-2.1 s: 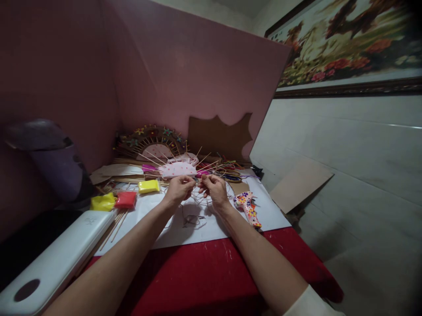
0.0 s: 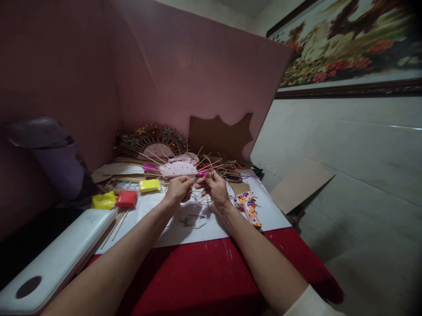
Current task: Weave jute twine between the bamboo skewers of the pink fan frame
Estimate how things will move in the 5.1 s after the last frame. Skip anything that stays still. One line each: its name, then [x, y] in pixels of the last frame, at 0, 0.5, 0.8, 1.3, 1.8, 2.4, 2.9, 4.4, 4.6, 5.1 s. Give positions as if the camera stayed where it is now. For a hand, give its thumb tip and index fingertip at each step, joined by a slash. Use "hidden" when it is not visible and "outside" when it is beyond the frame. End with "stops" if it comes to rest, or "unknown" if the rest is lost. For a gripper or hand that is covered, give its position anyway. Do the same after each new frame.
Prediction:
left hand: [200, 176]/[192, 184] [203, 180]/[194, 181] [206, 180]/[198, 187] [205, 185]/[199, 190] [205, 185]/[200, 189] [208, 188]/[202, 193] [205, 182]/[202, 188] [205, 187]/[200, 192] [204, 185]/[200, 190] [201, 185]/[197, 189]
right hand: [206, 172]/[204, 178] [205, 172]/[204, 180] [207, 171]/[206, 180] [209, 170]/[209, 179] [208, 171]/[207, 179] [210, 171]/[208, 179] [210, 170]/[209, 179] [213, 168]/[209, 176] [208, 170]/[202, 177] [198, 178]/[201, 183]

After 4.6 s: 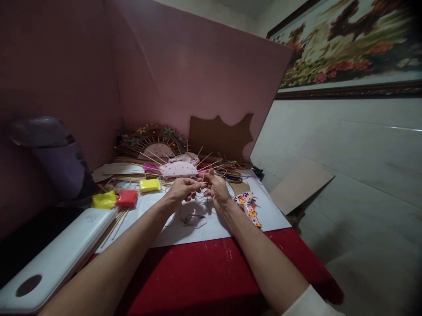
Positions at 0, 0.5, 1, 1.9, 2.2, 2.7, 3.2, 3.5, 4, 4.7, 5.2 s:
pink fan frame with bamboo skewers: [179, 169] [179, 169] [179, 169] [179, 169] [179, 169] [179, 169] [179, 169] [179, 169] [179, 169] [180, 163] [181, 160]
left hand: [204, 185]/[200, 189] [201, 184]/[197, 188] [203, 183]/[194, 189] [204, 186]/[198, 189] [203, 189]/[198, 189] [205, 189]/[201, 194] [204, 190]/[200, 196] [208, 195]/[203, 201] [199, 184]/[196, 183] [175, 162]/[174, 165] [183, 160]/[181, 160]
right hand: [208, 169]/[203, 176] [198, 178]/[201, 183] [199, 178]/[199, 180] [203, 175]/[202, 179] [205, 173]/[205, 176] [207, 173]/[207, 176] [210, 171]/[209, 176] [211, 171]/[209, 175] [208, 172]/[206, 177] [208, 173]/[205, 179] [216, 171]/[211, 176]

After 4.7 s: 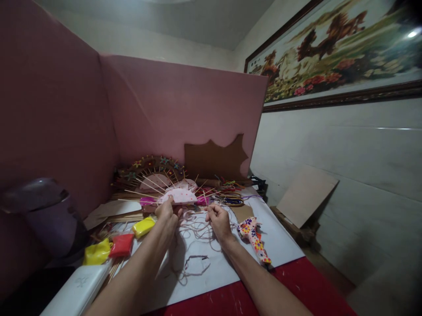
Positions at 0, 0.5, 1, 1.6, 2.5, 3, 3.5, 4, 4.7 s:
pink fan frame with bamboo skewers: [178, 196] [178, 194] [169, 194] [170, 196] [169, 196] [168, 196] [170, 197] [172, 198] [175, 197]
jute twine: [196, 231] [202, 230] [200, 232] [202, 231] [202, 233] [203, 231] stops
left hand: [173, 195]/[172, 198] [181, 194]/[178, 194] [163, 200]/[164, 194] [163, 201]/[163, 195] [163, 201]/[164, 195] [162, 201]/[162, 194] [163, 202]/[163, 195] [166, 203]/[166, 196] [169, 202]/[169, 195]
right hand: [207, 205]/[205, 211] [214, 202]/[210, 207] [230, 197]/[224, 200] [232, 195]/[226, 197] [228, 195]/[224, 198] [231, 191]/[231, 194] [232, 190]/[227, 193] [232, 192]/[228, 195] [230, 194]/[230, 194]

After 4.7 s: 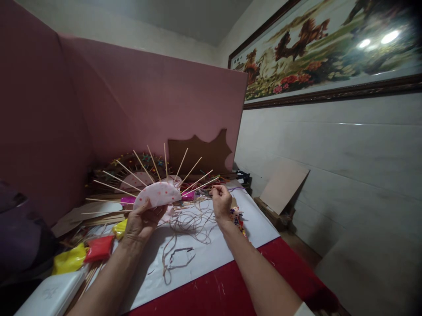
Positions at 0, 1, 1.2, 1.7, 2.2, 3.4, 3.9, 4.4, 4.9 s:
left hand: [151, 200]/[152, 192] [152, 202]/[150, 196] [151, 201]/[150, 195] [151, 202]/[150, 195] [152, 202]/[150, 196] [163, 202]/[160, 192] stops
right hand: [214, 188]/[213, 187] [217, 187]/[218, 186] [215, 186]/[217, 186] [216, 186]/[217, 186] [215, 187]/[219, 186] [201, 191]/[202, 195] [203, 190]/[203, 191] unknown

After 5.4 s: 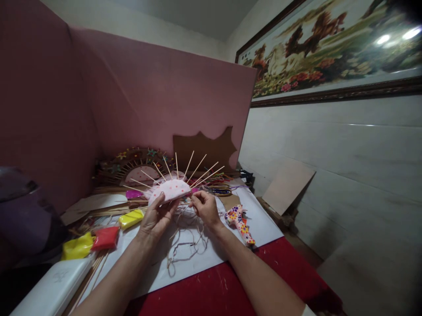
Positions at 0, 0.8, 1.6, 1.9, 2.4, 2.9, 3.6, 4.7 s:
pink fan frame with bamboo skewers: [169, 191] [173, 189] [176, 189] [175, 188] [174, 187] [175, 187] [174, 186] [177, 184]
left hand: [164, 195]/[164, 189] [166, 194]/[167, 186] [169, 194]/[172, 185] [168, 194]/[172, 185] [167, 193]/[169, 183] [167, 193]/[170, 182] [166, 192]/[168, 180] [171, 192]/[176, 179]
right hand: [192, 195]/[192, 198] [188, 196]/[188, 202] [189, 196]/[188, 202] [190, 198]/[191, 193] [191, 200]/[188, 190] [190, 199]/[193, 191] [194, 200]/[190, 192] [194, 200]/[188, 195]

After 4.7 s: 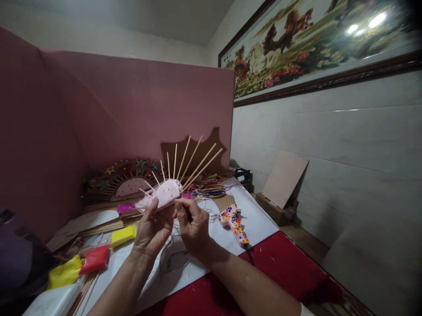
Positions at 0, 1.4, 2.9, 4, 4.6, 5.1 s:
pink fan frame with bamboo skewers: [165, 193] [170, 194] [182, 193] [183, 196] [182, 200] [180, 199]
jute twine: [175, 233] [180, 232] [184, 226] [177, 226] stops
left hand: [159, 202]/[163, 188] [165, 201]/[171, 196] [183, 209]/[183, 216] [165, 206]/[167, 209] [164, 203]/[167, 213] [163, 201]/[165, 212]
right hand: [179, 208]/[173, 204] [181, 199]/[187, 201] [190, 195]/[193, 199] [192, 198]/[195, 201] [191, 201]/[192, 205] [190, 201]/[190, 205]

